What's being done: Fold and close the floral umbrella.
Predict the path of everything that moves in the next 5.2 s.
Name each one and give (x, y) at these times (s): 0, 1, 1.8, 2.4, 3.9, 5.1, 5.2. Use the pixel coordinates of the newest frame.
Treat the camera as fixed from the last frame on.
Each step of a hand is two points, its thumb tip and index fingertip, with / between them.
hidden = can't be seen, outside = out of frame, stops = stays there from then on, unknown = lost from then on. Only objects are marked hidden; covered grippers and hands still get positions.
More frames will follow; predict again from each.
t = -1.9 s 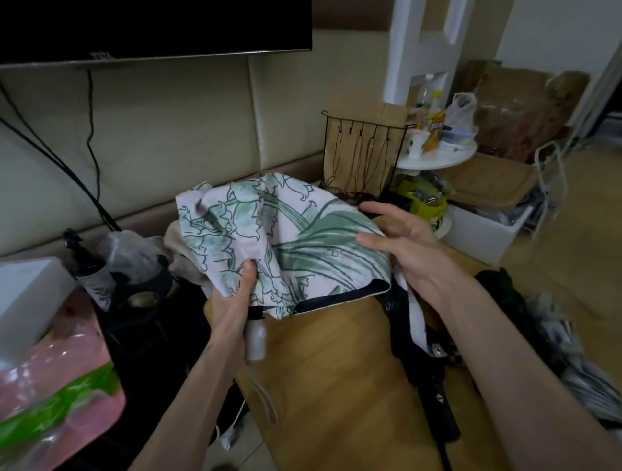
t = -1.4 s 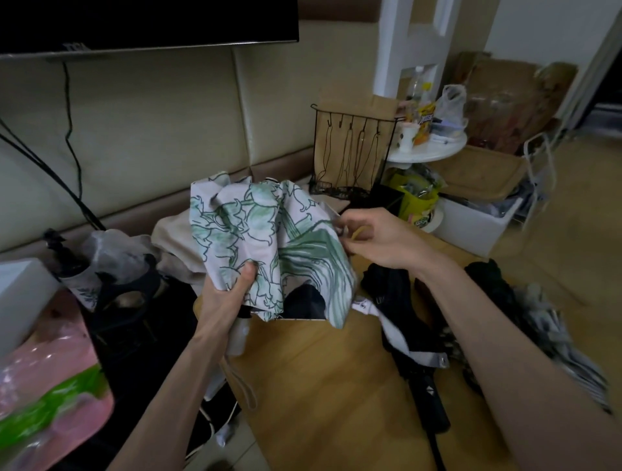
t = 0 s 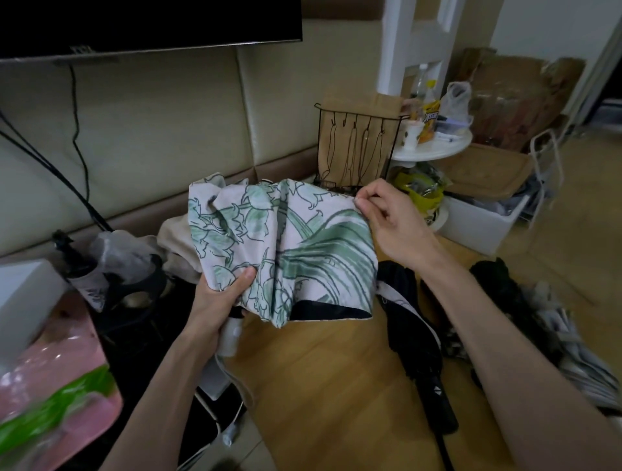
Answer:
white and green floral umbrella: (274, 251) (258, 242) (267, 239) (266, 239) (274, 261) (289, 255) (303, 261)
left hand: (254, 273)/(246, 256) (240, 265)/(232, 251) (238, 257)/(230, 247) (237, 257)/(225, 245) (308, 284)/(300, 281) (319, 302)/(299, 279) (324, 309)/(305, 285)
right hand: (358, 204)/(355, 211) (341, 249)/(338, 247) (340, 246)/(344, 231) (341, 244)/(346, 235) (223, 226)/(206, 189) (245, 157)/(258, 158) (241, 160)/(257, 161)

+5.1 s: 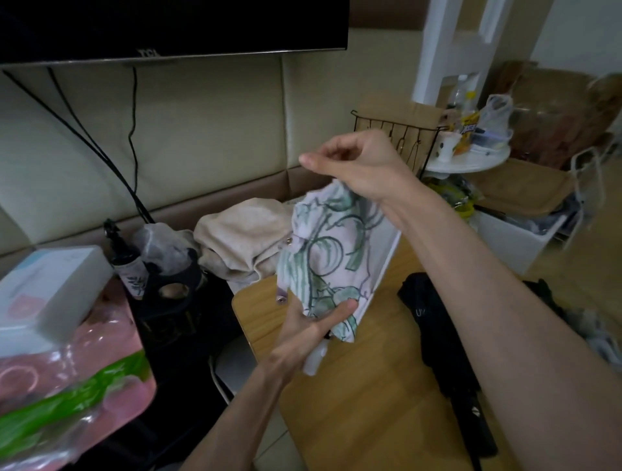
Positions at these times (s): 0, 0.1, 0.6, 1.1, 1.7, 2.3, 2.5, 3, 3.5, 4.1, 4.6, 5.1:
white and green floral umbrella: (332, 260) (342, 267) (329, 261) (291, 238) (284, 239) (289, 241) (286, 238) (276, 235) (291, 243) (283, 230) (274, 228) (263, 232)
left hand: (357, 309)/(335, 284) (362, 316)/(341, 291) (354, 317)/(342, 293) (295, 269)/(315, 266) (265, 255)/(292, 277) (268, 251)/(273, 256) (268, 249)/(273, 252) (260, 252)/(258, 252) (274, 253)/(269, 254) (279, 254)/(292, 269) (265, 251)/(275, 257) (243, 253)/(248, 262)
right hand: (301, 162)/(311, 164) (297, 165)/(309, 166) (302, 191)/(314, 194) (343, 196)/(340, 181) (332, 198)/(329, 201) (320, 175)/(340, 205) (336, 228)/(338, 223) (368, 225)/(361, 224) (383, 254)/(370, 239) (361, 228)/(373, 200) (336, 270)/(340, 281) (343, 276)/(354, 292)

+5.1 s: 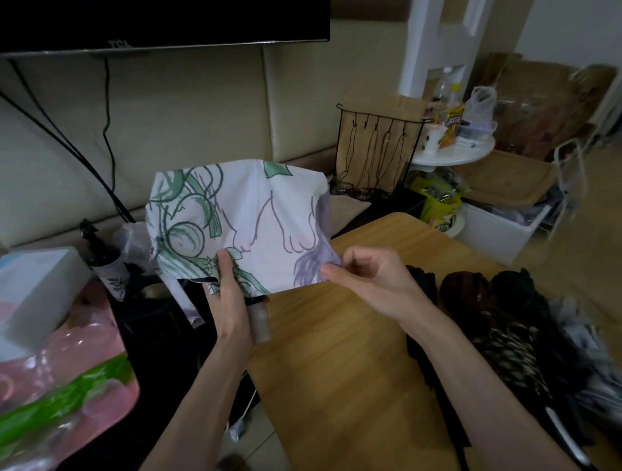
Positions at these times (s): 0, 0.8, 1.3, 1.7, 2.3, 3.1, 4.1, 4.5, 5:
white and green floral umbrella: (243, 228) (272, 230) (268, 231) (274, 238) (284, 248) (255, 239) (284, 240) (284, 236) (284, 243)
left hand: (224, 251)/(231, 259) (260, 252)/(244, 253) (253, 258)/(245, 263) (260, 263)/(244, 249) (321, 299)/(302, 305) (288, 262)/(288, 280) (290, 269)/(293, 298) (292, 268)/(296, 292) (295, 280)/(303, 305)
right hand: (325, 271)/(337, 286) (363, 196)/(361, 198) (363, 193)/(362, 200) (364, 223)/(365, 236) (257, 190)/(261, 176) (253, 204)/(242, 194) (278, 174)/(278, 170) (284, 165)/(286, 172) (265, 165)/(284, 140)

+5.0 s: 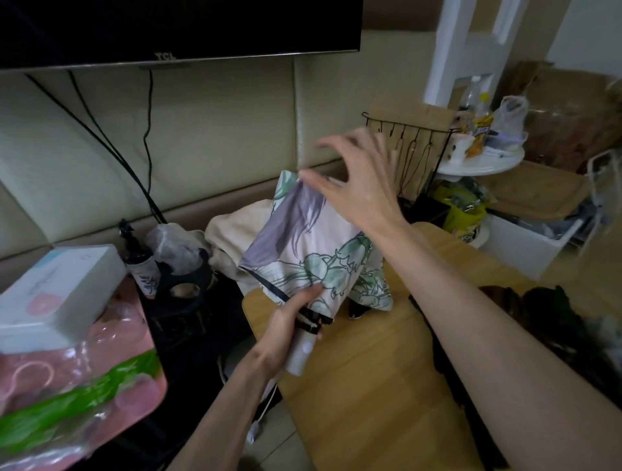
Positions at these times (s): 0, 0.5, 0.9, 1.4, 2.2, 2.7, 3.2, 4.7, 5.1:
white and green floral umbrella: (316, 251) (315, 237) (336, 228) (347, 227) (350, 226) (330, 248) (338, 251) (329, 245) (345, 259)
left hand: (327, 287)/(332, 312) (308, 290)/(333, 276) (323, 261)/(333, 272) (361, 289)/(339, 274) (337, 271)/(310, 252) (294, 253)/(299, 257) (292, 250)/(291, 244) (288, 257)/(265, 243) (331, 311)/(318, 277)
right hand: (300, 174)/(318, 149) (313, 235)/(337, 230) (335, 226)/(351, 219) (343, 221)/(382, 213) (335, 228)/(387, 210) (394, 222)/(403, 196) (400, 239)/(389, 239) (412, 227)/(409, 204) (350, 206)/(337, 183)

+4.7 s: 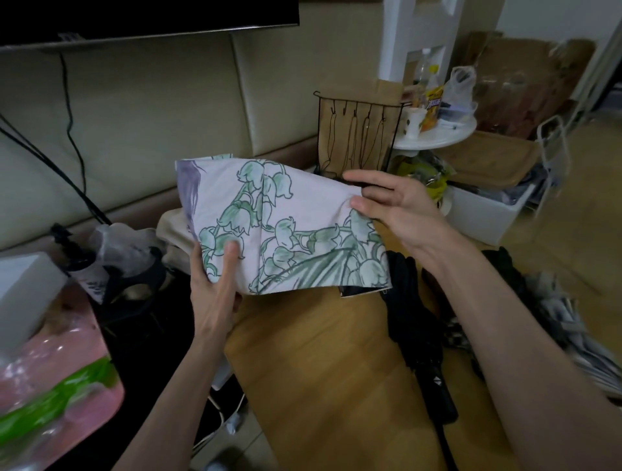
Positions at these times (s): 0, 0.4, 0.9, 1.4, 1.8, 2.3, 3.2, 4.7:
white and green floral umbrella: (272, 228) (289, 241) (287, 237) (291, 241) (288, 239) (288, 238) (294, 243) (293, 248)
left hand: (231, 245)/(210, 234) (279, 295)/(268, 262) (259, 253)/(256, 262) (256, 257)/(256, 243) (254, 257)/(257, 245) (257, 261)/(259, 258) (262, 262)/(252, 296) (235, 267)/(251, 258)
right hand: (351, 202)/(348, 179) (285, 186)/(270, 163) (281, 183)/(280, 162) (281, 176)/(301, 166) (281, 192)/(290, 186) (274, 177)/(272, 177) (253, 166)/(256, 165) (271, 173)/(275, 172)

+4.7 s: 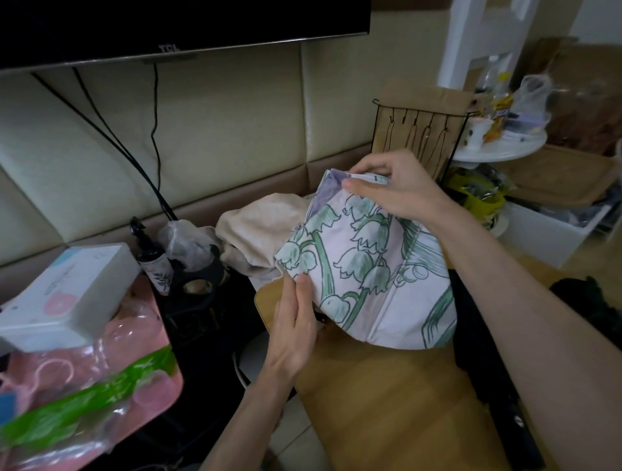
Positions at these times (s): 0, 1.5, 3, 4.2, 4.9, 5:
white and green floral umbrella: (362, 260) (351, 251) (324, 231) (313, 228) (347, 222) (351, 221)
left hand: (305, 274)/(316, 266) (326, 280)/(302, 239) (282, 259)/(259, 221) (283, 259)/(253, 222) (340, 268)/(332, 250) (343, 268)/(323, 239)
right hand: (345, 182)/(347, 181) (337, 171)/(341, 181) (400, 203)/(389, 204) (396, 227)/(400, 224) (328, 245)/(336, 229) (332, 244)/(342, 227)

